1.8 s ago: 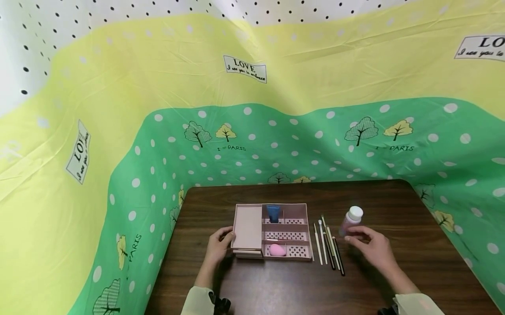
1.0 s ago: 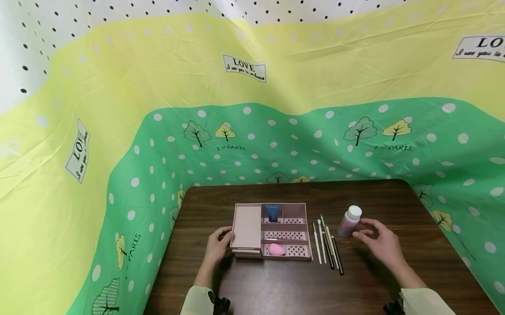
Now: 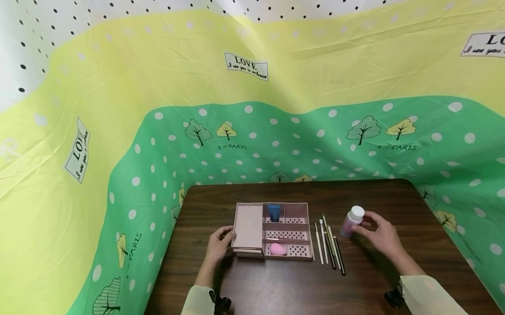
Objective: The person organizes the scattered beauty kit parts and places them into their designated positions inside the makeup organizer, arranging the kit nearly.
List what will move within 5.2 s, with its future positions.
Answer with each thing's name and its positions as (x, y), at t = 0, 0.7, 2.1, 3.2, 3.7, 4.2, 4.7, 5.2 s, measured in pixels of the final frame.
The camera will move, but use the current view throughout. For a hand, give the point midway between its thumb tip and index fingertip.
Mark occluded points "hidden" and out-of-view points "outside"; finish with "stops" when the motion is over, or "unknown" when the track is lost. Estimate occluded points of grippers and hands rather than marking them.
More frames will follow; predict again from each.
pink bottle with white cap: (353, 220) (351, 219) (331, 206) (312, 198) (304, 199) (300, 203) (297, 206) (295, 209)
right hand: (366, 222) (365, 219) (344, 205) (323, 197) (315, 197) (310, 201) (306, 205) (305, 210)

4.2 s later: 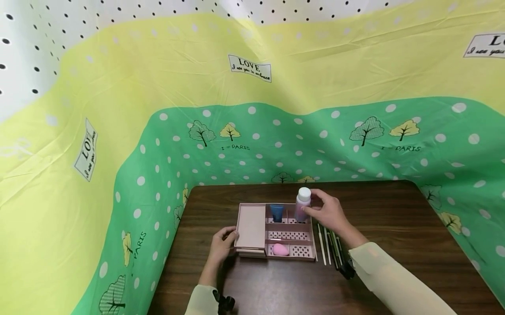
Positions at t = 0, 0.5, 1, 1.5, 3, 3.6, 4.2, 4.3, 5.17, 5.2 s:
right hand: (312, 202) (309, 205) (308, 210) (305, 213) (319, 210) (332, 215) (339, 226) (340, 227) (346, 241) (346, 242)

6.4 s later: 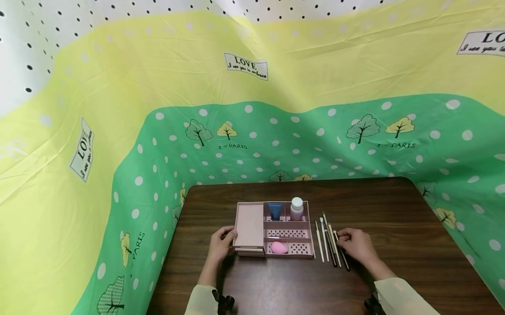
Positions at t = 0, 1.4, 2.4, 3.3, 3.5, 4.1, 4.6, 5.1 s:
black makeup brush: (342, 250) (331, 232) (307, 226) (287, 227) (281, 225) (268, 224) (261, 223) (261, 223)
right hand: (348, 240) (336, 220) (314, 215) (293, 214) (288, 214) (276, 214) (270, 213) (270, 212)

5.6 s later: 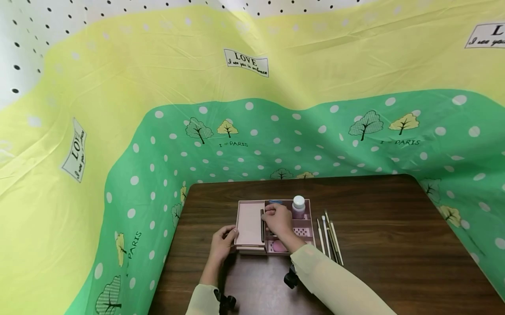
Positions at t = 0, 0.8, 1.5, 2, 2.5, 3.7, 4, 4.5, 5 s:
right hand: (272, 213) (274, 213) (284, 216) (295, 220) (312, 221) (342, 231) (345, 236) (346, 240) (348, 239)

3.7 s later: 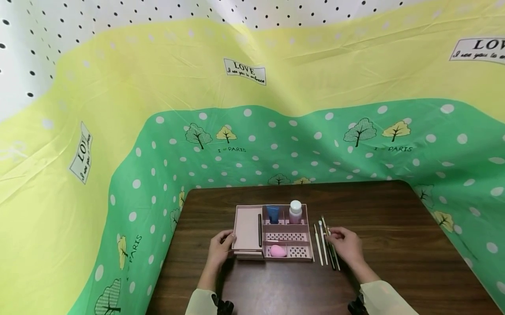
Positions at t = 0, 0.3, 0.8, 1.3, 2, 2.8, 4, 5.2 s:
cream-handled makeup brush: (334, 249) (334, 249) (334, 248) (334, 247) (335, 246) (334, 239) (319, 219) (288, 215)
right hand: (338, 235) (341, 240) (342, 243) (344, 243) (344, 243) (344, 234) (329, 214) (297, 211)

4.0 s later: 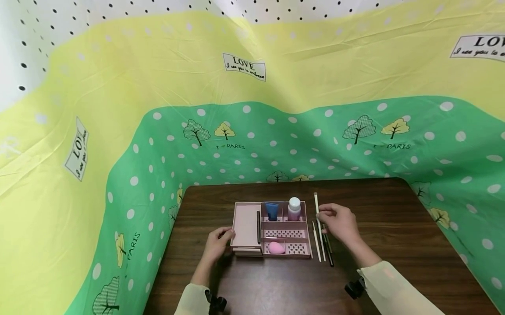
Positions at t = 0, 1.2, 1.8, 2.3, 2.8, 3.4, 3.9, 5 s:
cream-handled makeup brush: (318, 216) (287, 212) (270, 213) (259, 216) (256, 220) (255, 222) stops
right hand: (328, 211) (296, 208) (277, 210) (267, 214) (263, 217) (262, 217) (263, 217) (278, 220)

